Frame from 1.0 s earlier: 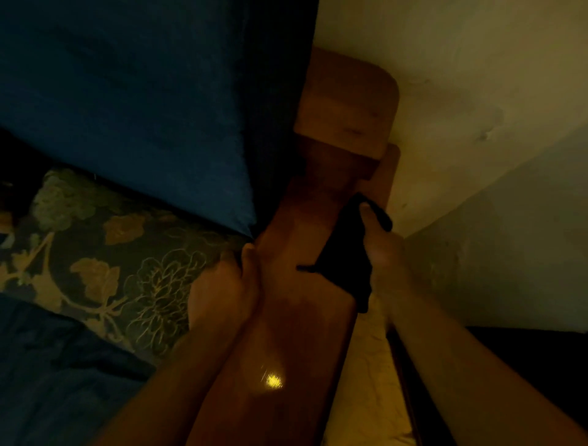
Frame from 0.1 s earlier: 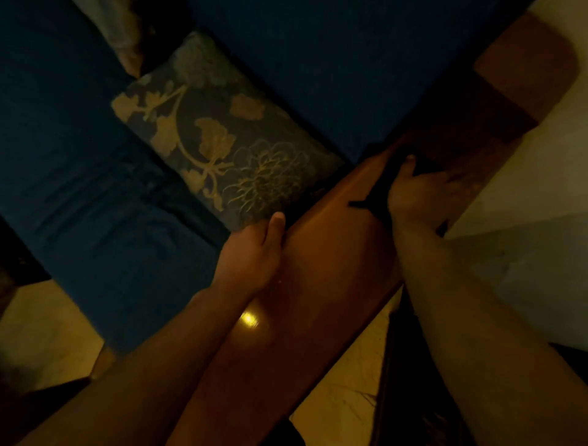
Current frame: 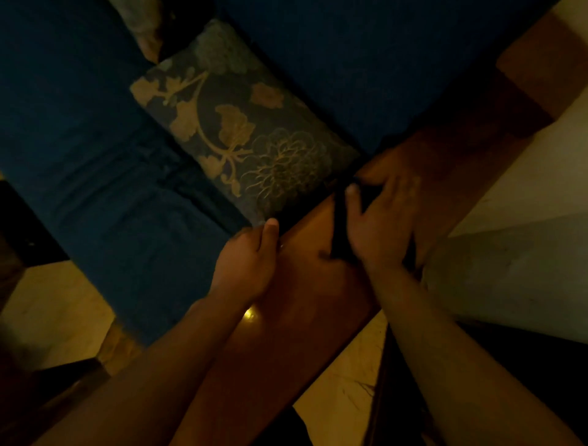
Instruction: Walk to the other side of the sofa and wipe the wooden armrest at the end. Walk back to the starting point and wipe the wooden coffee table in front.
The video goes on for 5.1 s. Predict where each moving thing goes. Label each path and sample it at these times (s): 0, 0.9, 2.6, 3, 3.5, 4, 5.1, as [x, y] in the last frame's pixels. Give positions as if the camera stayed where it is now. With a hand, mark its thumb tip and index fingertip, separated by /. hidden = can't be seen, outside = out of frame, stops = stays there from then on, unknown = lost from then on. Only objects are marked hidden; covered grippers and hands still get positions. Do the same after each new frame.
dark blue cleaning cloth: [358, 225] [253, 300] outside outside hidden hidden hidden
left hand: [271, 215]/[275, 248] [96, 352]/[123, 370] outside outside unknown
right hand: [353, 189]/[399, 180] [223, 273]/[251, 258] outside outside unknown

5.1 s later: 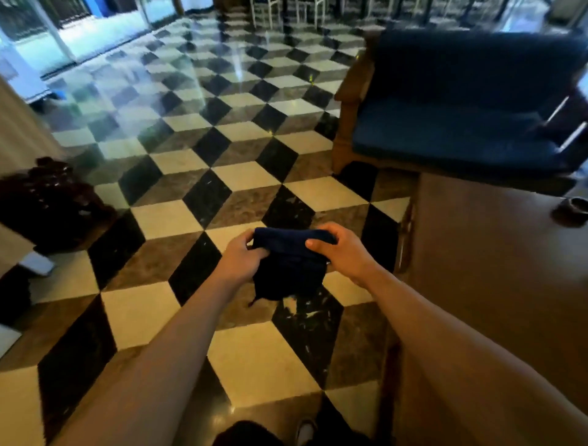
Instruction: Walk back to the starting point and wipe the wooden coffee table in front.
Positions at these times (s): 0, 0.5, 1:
dark blue cleaning cloth: [289, 262] [340, 154] [403, 136]
left hand: [271, 239]/[274, 223] [331, 140]/[337, 133] [397, 120]/[408, 123]
right hand: [311, 234]/[313, 229] [358, 140]/[361, 138] [426, 141]/[426, 134]

